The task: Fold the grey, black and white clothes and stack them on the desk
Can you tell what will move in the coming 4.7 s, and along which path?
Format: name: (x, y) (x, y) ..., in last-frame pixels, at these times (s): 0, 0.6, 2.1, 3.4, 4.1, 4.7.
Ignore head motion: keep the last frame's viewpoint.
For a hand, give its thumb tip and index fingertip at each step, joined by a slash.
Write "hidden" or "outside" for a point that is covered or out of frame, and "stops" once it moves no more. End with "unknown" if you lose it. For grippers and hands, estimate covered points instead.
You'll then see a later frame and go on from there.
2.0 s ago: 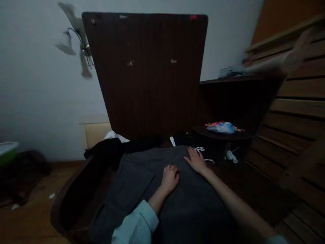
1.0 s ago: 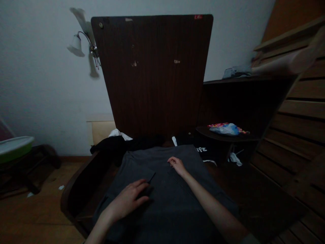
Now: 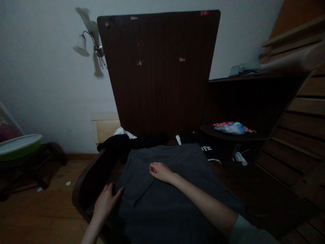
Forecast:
grey T-shirt: (172, 191) (177, 190) (179, 188) (179, 186) (181, 190) (181, 190)
left hand: (122, 186)/(116, 186) (149, 185)/(152, 176) unknown
right hand: (151, 173)/(150, 174) (150, 159)/(150, 169) (160, 151)/(161, 152) (151, 148)/(147, 148) (180, 144)/(178, 143) (200, 158)/(204, 156)

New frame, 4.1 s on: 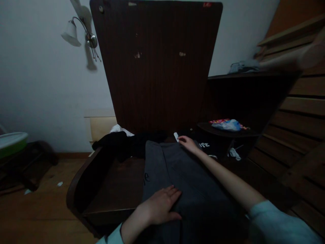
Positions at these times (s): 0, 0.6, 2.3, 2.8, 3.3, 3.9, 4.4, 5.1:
grey T-shirt: (180, 186) (180, 186) (171, 189) stops
left hand: (182, 221)/(183, 192) (185, 174)/(188, 169) unknown
right hand: (179, 141)/(176, 140) (198, 154)/(202, 153) (194, 228)/(183, 209) unknown

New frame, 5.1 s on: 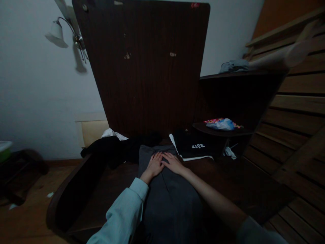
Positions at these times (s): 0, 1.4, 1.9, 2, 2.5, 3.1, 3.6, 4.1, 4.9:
grey T-shirt: (167, 192) (167, 192) (164, 194) (164, 194) (166, 187) (163, 176) (161, 169) (161, 165) (163, 165)
left hand: (164, 164)/(165, 156) (158, 162)/(158, 158) (144, 178)/(139, 182) unknown
right hand: (163, 162)/(162, 154) (165, 161)/(162, 156) (178, 167)/(182, 168) (178, 171)/(182, 172) (173, 148)/(172, 148) (165, 168)/(164, 161) (162, 159)/(163, 153) (168, 163)/(166, 157) (175, 167)/(172, 163)

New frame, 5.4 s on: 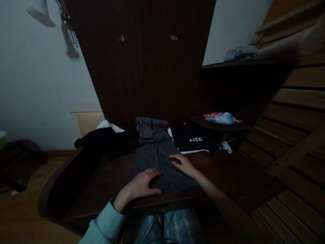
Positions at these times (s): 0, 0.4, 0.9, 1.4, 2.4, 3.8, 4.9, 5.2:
left hand: (159, 193)/(162, 174) (154, 184)/(159, 179) (159, 195)/(164, 183) (157, 197)/(165, 186) (157, 198)/(165, 186) (165, 197)/(168, 190) (164, 191)/(167, 189) (165, 194)/(167, 190)
right hand: (172, 163)/(168, 159) (167, 183)/(162, 175) (173, 208)/(165, 181) (183, 168)/(176, 164) (172, 189)/(163, 185) (194, 192)/(184, 189) (196, 190)/(191, 191) (199, 190)/(194, 191)

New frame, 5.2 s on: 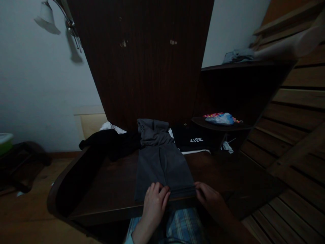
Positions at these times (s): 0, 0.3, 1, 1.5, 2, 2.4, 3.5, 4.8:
grey T-shirt: (160, 160) (161, 162) (161, 170) stops
left hand: (167, 193)/(169, 189) (169, 202)/(171, 192) (167, 220)/(174, 214) (166, 219)/(174, 213) (167, 218)/(174, 211) (168, 220)/(174, 212) (173, 210)/(179, 207) (174, 203)/(170, 180)
right hand: (200, 189)/(195, 190) (201, 195)/(196, 197) (159, 155)/(159, 152) (161, 151)/(160, 150) unknown

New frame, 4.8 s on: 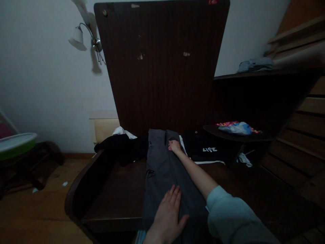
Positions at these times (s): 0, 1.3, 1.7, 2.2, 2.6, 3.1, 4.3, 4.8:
grey T-shirt: (170, 178) (169, 177) (169, 177) (169, 177) (169, 177) (169, 177) (172, 182) (174, 186)
left hand: (188, 218)/(183, 192) (187, 218)/(183, 192) (187, 219)/(182, 192) (188, 219)/(183, 192) (188, 218)/(182, 192) (189, 219)/(182, 192) (157, 240)/(156, 233) unknown
right hand: (169, 141)/(167, 146) (168, 152)/(163, 148) (165, 150)/(163, 148) (167, 148)/(168, 144) (163, 150)/(167, 144) (163, 152)/(165, 146) unknown

